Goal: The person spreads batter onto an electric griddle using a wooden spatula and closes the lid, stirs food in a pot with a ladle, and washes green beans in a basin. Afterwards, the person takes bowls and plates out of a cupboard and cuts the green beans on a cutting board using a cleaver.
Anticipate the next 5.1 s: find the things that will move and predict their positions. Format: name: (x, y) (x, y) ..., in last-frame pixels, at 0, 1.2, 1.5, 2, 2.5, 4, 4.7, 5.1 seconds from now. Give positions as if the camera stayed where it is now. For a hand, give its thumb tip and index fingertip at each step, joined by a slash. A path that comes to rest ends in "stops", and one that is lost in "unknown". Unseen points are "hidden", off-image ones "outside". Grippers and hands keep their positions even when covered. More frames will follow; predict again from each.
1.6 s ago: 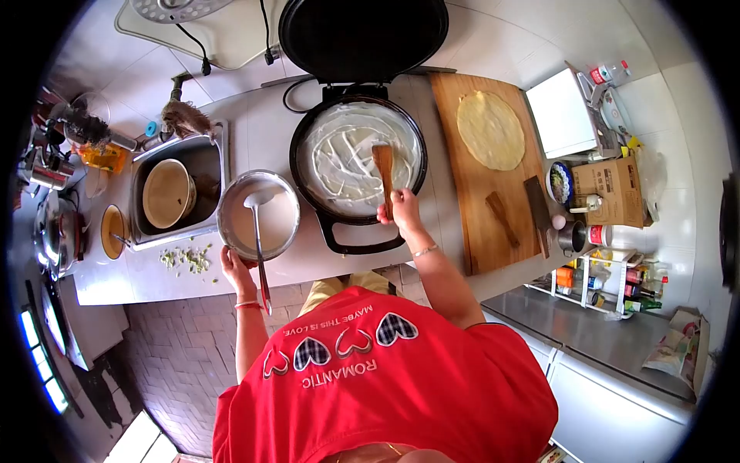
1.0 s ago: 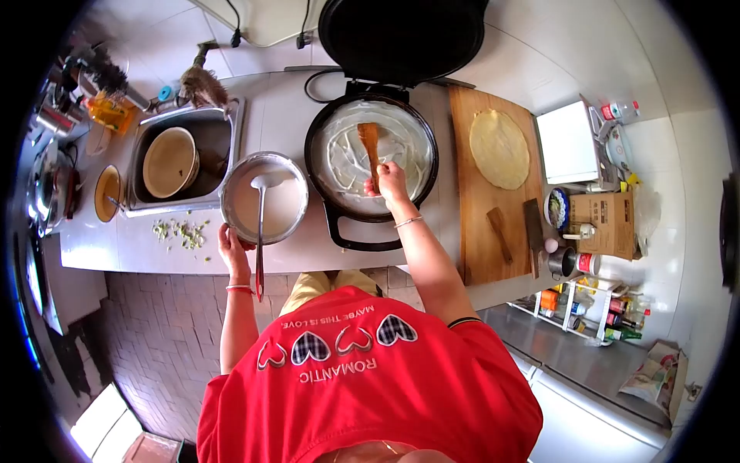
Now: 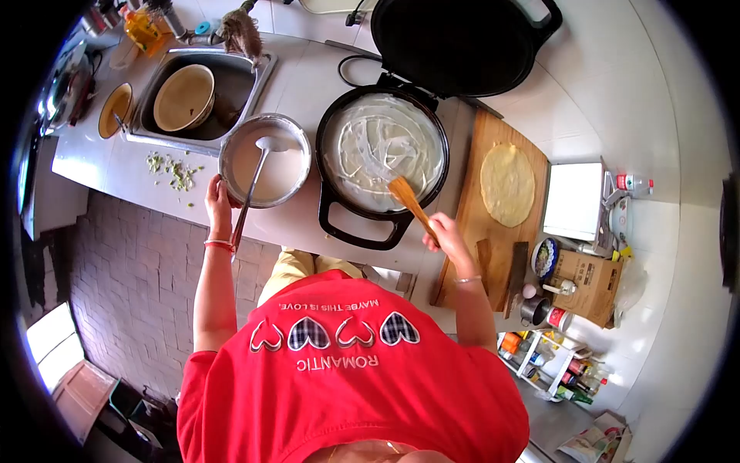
wooden spatula: (410, 203) (424, 189) (439, 169) (390, 96) (421, 164) (427, 186) (435, 176) (368, 135)
left hand: (221, 182)/(224, 174) (221, 180)/(222, 173) (221, 181)/(222, 174) (222, 183)/(222, 175) (221, 179)/(224, 174) (226, 163)/(229, 160) stops
right hand: (432, 219)/(428, 225) (453, 178)/(454, 179) (456, 146)/(455, 146) (414, 75)/(416, 77) (446, 174)/(445, 179) (442, 210)/(437, 212) (448, 195)/(444, 198) (392, 152)/(389, 155)

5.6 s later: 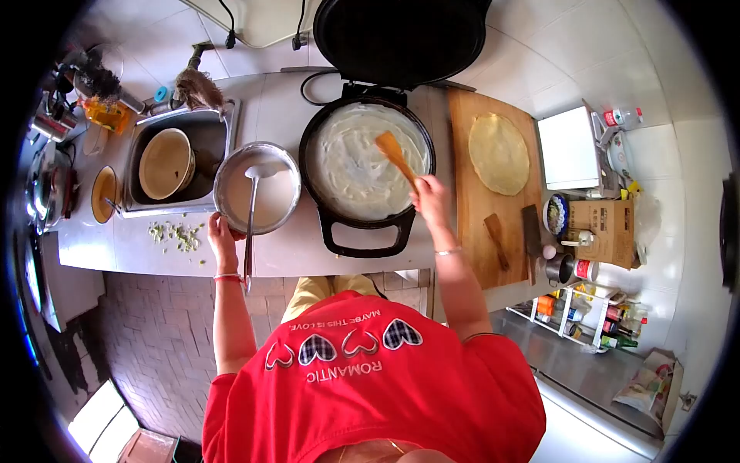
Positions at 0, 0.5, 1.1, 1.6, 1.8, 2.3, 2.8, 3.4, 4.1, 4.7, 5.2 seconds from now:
wooden spatula: (399, 160) (381, 209) (422, 176) (379, 177) (390, 207) (272, 218) (266, 213) (266, 223) stops
black electric griddle lid: (400, 37) (400, 37) (400, 37) (400, 37) (400, 37) (400, 37) (400, 37) (398, 24) (403, 36) (376, 152) (368, 158)
left hand: (223, 216)/(224, 211) (223, 217)/(224, 212) (223, 217)/(225, 212) (225, 218)/(224, 213) (219, 228)/(230, 226) (232, 251)/(243, 252) (230, 252)/(240, 251) (225, 256)/(230, 253) (226, 226)/(226, 225) (220, 228)/(221, 226) (225, 323)/(221, 318)
right hand: (417, 180)/(414, 183) (409, 218)/(407, 223) (433, 194)/(430, 200) (393, 194)/(390, 198) (406, 224)/(403, 227) (289, 231)/(288, 234) (289, 235)/(294, 223) outside outside (401, 256)/(401, 243) (378, 266)/(380, 251)

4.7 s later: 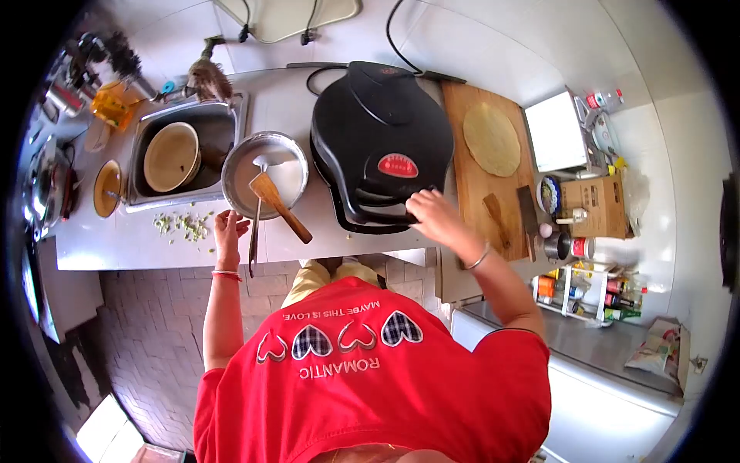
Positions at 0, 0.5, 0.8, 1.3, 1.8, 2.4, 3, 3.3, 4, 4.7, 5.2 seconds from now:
domed steel pot lid: (40, 185) (40, 185) (40, 185) (40, 185) (40, 185) (40, 185) (40, 178) (46, 172) hidden (64, 321) (64, 305)
metal ladle with black grip: hidden hidden hidden hidden hidden (40, 236) (40, 236) (38, 227) (44, 189) (46, 210) (36, 206)
left hand: (233, 211)/(233, 211) (239, 307)/(234, 302) (238, 353)/(246, 349) (212, 404)/(212, 404) (199, 415)/(195, 412) (47, 308)/(46, 306) unknown
right hand: (414, 224)/(414, 211) (390, 240)/(392, 224) (358, 259)/(361, 253) (204, 383)/(204, 380) (155, 367)/(154, 361) (72, 259)/(73, 257) (33, 249)/(31, 245) unknown

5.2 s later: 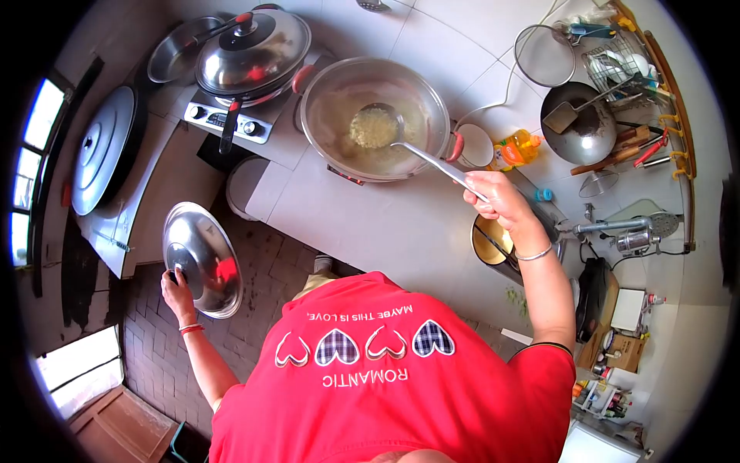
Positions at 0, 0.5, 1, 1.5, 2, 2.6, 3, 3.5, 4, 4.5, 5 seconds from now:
domed steel pot lid: (202, 259) (207, 241) (209, 235) (213, 235) (204, 245) (203, 223) (201, 222) (199, 185) (255, 137) (260, 206) (247, 260)
metal ladle with black grip: (419, 153) (440, 122) (437, 124) (426, 161) (399, 146) (435, 121) (410, 117) (388, 150) (391, 163) stops
left hand: (176, 269)/(170, 271) (180, 246)/(173, 247) (181, 239)/(174, 239) (185, 243)/(177, 241) (176, 253)/(167, 251) (175, 231)/(165, 227) (172, 231)/(162, 225) (161, 191)/(152, 179) (222, 120)/(213, 104) (241, 199)/(224, 187) (235, 259)/(220, 257)
right hand: (469, 181)/(465, 189) (476, 161)/(472, 154) (473, 156)/(474, 151) (469, 170)/(474, 177) (433, 162)/(432, 172) (471, 159)/(462, 162) (441, 160)/(441, 139) (406, 204)/(408, 178) (498, 270)/(495, 277) (509, 272)/(503, 271) (518, 253)/(515, 256)

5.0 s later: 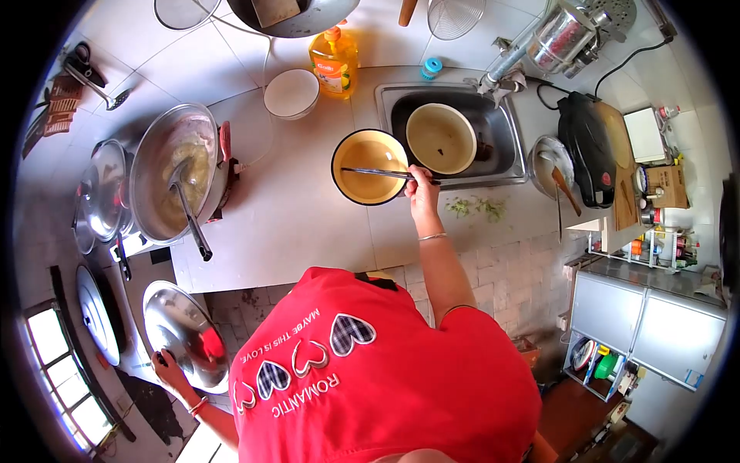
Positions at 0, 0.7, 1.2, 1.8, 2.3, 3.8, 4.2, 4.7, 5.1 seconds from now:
domed steel pot lid: (185, 336) (173, 316) (176, 328) (177, 348) (176, 342) (162, 332) (130, 308) (122, 194) (159, 160)
yellow enamel bowl: (370, 167) (351, 166) (437, 143) (447, 133) (448, 125) (101, 177) (265, 136) (337, 194) (334, 191)
pair of dark chopsticks: (388, 174) (382, 173) (472, 152) (463, 142) (471, 142) (126, 158) (313, 135) (360, 203) (353, 197)
left hand: (160, 349)/(157, 351) (148, 331)/(145, 333) (152, 344)/(148, 347) (157, 366)/(154, 371) (154, 360)/(151, 363) (142, 355)/(138, 355) (109, 334)/(103, 333) (91, 195)/(87, 193) (136, 147)/(128, 144)
right hand: (413, 166)/(415, 171) (394, 167)/(398, 172) (493, 148)/(494, 150) (470, 133)/(473, 135) (487, 138)/(492, 141) (111, 159)/(97, 154) (332, 126)/(334, 124) (372, 191)/(373, 196) (385, 228)/(380, 228)

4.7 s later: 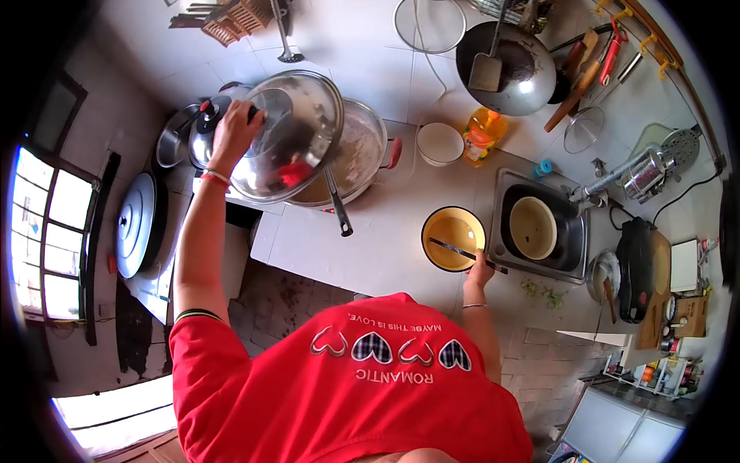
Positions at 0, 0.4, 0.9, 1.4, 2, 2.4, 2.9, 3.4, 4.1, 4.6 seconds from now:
domed steel pot lid: (284, 134) (325, 131) (316, 139) (398, 237) hidden hidden hidden hidden hidden hidden
left hand: (261, 111)/(252, 107) (316, 107)/(307, 99) (305, 110)/(301, 93) (501, 188)/(504, 188) (514, 439)/(512, 436) outside outside outside outside outside
right hand: (480, 247)/(477, 252) (479, 279)/(472, 280) (477, 313)/(470, 314) (454, 358)/(448, 354) (454, 440)/(452, 437) outside outside outside outside outside

